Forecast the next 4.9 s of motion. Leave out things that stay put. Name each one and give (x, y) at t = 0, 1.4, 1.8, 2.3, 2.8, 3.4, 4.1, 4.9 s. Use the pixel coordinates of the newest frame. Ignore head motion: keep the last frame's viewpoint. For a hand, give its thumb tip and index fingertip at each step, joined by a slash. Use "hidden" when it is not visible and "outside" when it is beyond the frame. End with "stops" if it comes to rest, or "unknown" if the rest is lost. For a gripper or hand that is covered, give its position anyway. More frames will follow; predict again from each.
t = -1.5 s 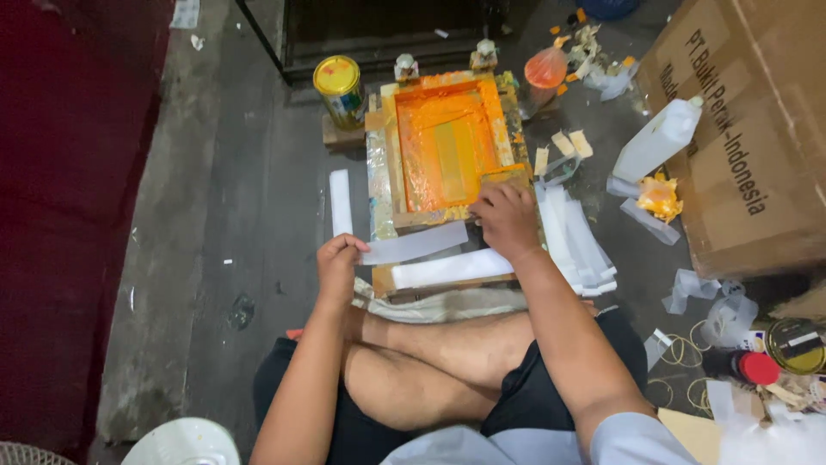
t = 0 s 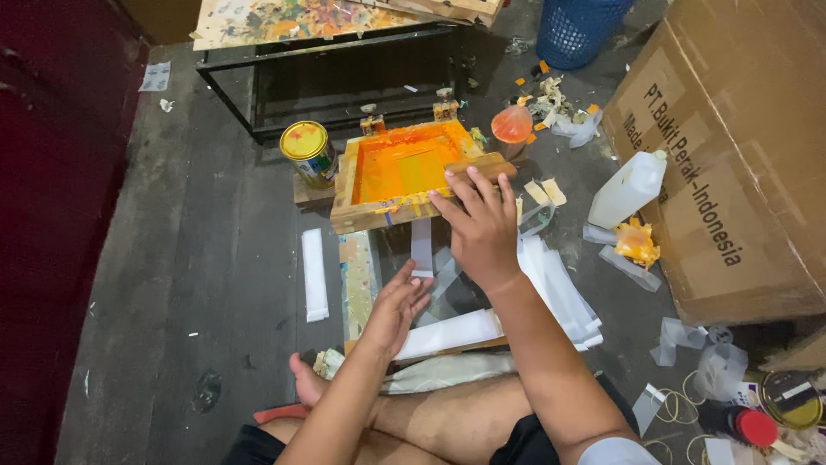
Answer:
wooden screen-printing frame with orange ink: (407, 171) (408, 171) (410, 180) (414, 199) (413, 204) (415, 207) stops
wooden squeegee: (481, 172) (480, 174) (475, 185) (479, 217) (471, 238) (475, 250) (469, 234) (429, 218)
translucent plastic strip: (422, 244) (415, 248) (411, 274) (411, 274) (411, 274) hidden hidden hidden
left hand: (418, 284)/(412, 262) (417, 283)/(405, 264) (367, 263)/(337, 250) (381, 273)/(341, 245) (386, 283)/(352, 250) (390, 295)/(357, 252) (391, 288)/(359, 249) (392, 287)/(359, 248)
right hand: (454, 209)/(429, 197) (454, 213)/(431, 199) (445, 225)/(435, 209) (454, 266)/(448, 224) (456, 274)/(449, 225) (457, 286)/(448, 238) (468, 248)/(447, 231) (434, 232)/(407, 215)

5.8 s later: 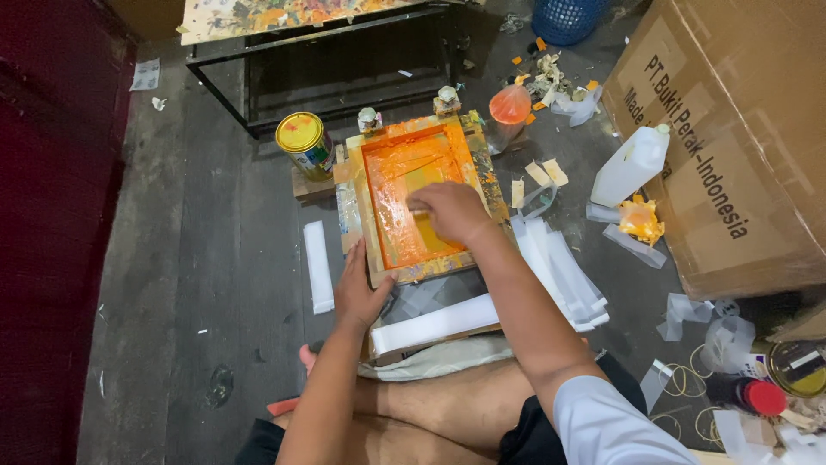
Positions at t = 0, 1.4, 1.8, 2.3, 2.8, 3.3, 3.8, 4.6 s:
wooden squeegee: (430, 204) (427, 200) (428, 223) (424, 217) (428, 204) (431, 241) (427, 203) (426, 223)
right hand: (436, 212)/(410, 202) (431, 208)/(408, 198) (437, 230)/(409, 227) (429, 225)/(405, 216) (434, 213)/(410, 200) (443, 248)/(420, 248) (433, 212)/(408, 199) (434, 228)/(410, 226)

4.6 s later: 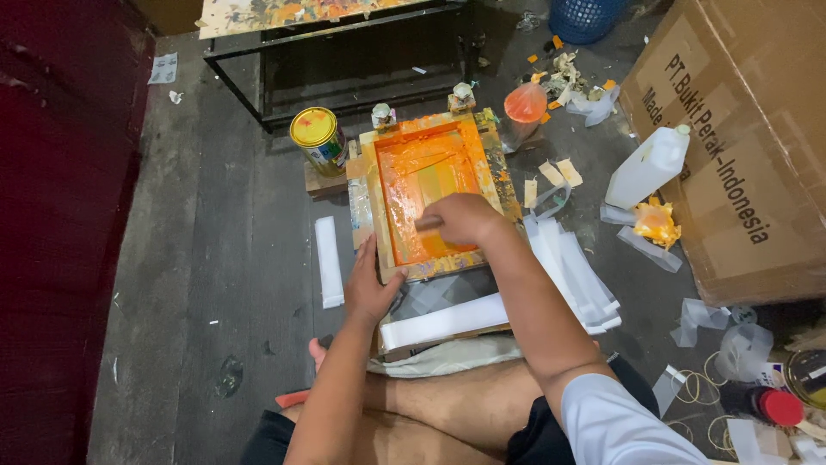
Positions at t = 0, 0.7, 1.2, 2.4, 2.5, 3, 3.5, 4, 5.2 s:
wooden squeegee: (439, 221) (439, 219) (435, 206) (438, 206) (438, 193) (440, 218) (442, 244) (440, 198) (443, 248)
right hand: (447, 227)/(422, 224) (442, 228)/(428, 219) (441, 214)/(427, 208) (444, 214)/(422, 206) (443, 206)/(421, 189) (443, 230)/(425, 216) (456, 248)/(428, 244) (444, 210)/(421, 191) (450, 257)/(430, 251)

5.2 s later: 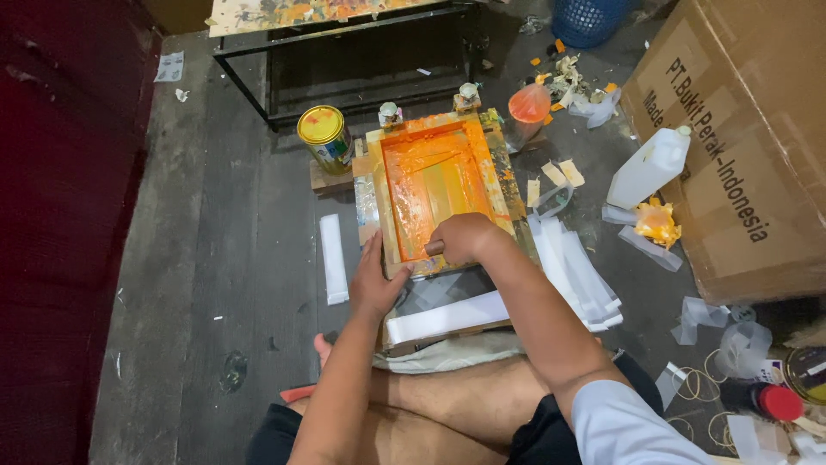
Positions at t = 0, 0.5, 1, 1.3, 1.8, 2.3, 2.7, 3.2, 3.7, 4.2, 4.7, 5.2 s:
wooden screen-printing frame with orange ink: (438, 194) (439, 193) (444, 192) (446, 193) (446, 194) (444, 187) (446, 181) (446, 174) (444, 164) (449, 164) stops
wooden squeegee: (448, 245) (514, 233) (503, 235) (504, 233) (505, 227) (504, 220) (506, 205) (508, 190) (506, 178) (509, 177) (510, 180) (510, 185)
translucent plastic strip: hidden hidden hidden hidden hidden hidden (448, 252) (448, 252) (448, 252) (448, 236) (451, 242) (460, 274)
left hand: (413, 265)/(379, 229) (414, 264)/(381, 228) (415, 265)/(382, 228) (418, 266)/(383, 230) (428, 278)/(379, 231) (425, 277)/(382, 235) (420, 275)/(391, 235) (421, 271)/(394, 232) (419, 275)/(398, 255) (446, 275)/(451, 251) (429, 277)/(449, 262) (402, 303)/(414, 287)
right hand: (455, 254)/(435, 249) (520, 251)/(492, 225) (492, 258)/(475, 226) (486, 266)/(465, 232) (481, 262)/(473, 241) (481, 255)/(477, 230) (479, 239)/(481, 217) (480, 224)/(481, 197) (479, 214)/(478, 187) (479, 215)/(479, 187) (479, 217)/(479, 191) (479, 221)/(479, 196)

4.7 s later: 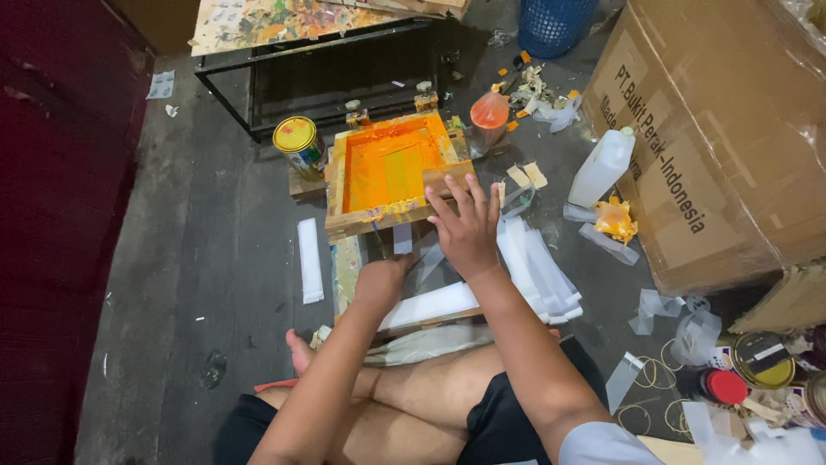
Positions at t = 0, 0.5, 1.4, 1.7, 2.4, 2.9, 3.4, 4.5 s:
wooden screen-printing frame with orange ink: (395, 167) (397, 169) (400, 186) (403, 191) stops
wooden squeegee: (449, 180) (449, 184) (451, 212) (456, 222) (457, 229) stops
translucent plastic strip: (403, 239) (399, 265) (384, 287) (387, 287) (394, 281) (392, 283) (398, 269) (364, 273)
left hand: (393, 275)/(412, 261) (360, 298)/(371, 283) (338, 310)/(335, 310) (344, 310)/(336, 309) (349, 307)/(341, 306) (369, 305)/(367, 282) (365, 303)/(365, 282) (326, 298)/(331, 284)
right hand: (430, 216)/(427, 192) (430, 220)/(427, 196) (438, 247)/(433, 216) (444, 249)/(428, 225) (379, 318)/(364, 256) (355, 311)/(345, 269) (370, 282)/(353, 274) (388, 253)/(375, 254)

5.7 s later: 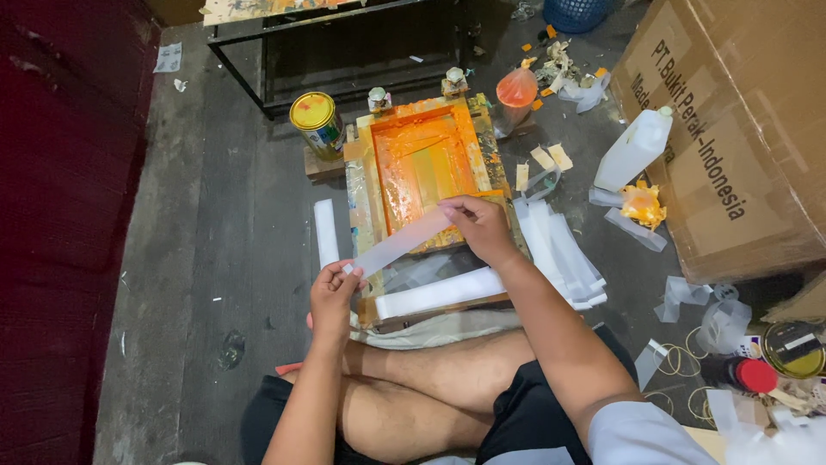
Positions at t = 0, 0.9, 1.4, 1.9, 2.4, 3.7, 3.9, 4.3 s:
translucent plastic strip: (401, 242) (412, 232) (426, 234) (419, 237) (368, 245) (327, 240) (324, 243) (313, 244)
left hand: (356, 271)/(351, 263) (356, 287)/(363, 265) (382, 280)/(380, 265) (371, 271)/(365, 260) (328, 283)/(330, 265) (331, 274)/(326, 268) (327, 274)/(321, 269) (319, 266)/(307, 260)
right hand: (442, 211)/(438, 204) (465, 211)/(458, 202) (393, 259)/(398, 245) (443, 213)/(441, 210) (407, 209)/(404, 203) (329, 217)/(320, 213) (324, 226)/(314, 214) (298, 237)/(288, 223)

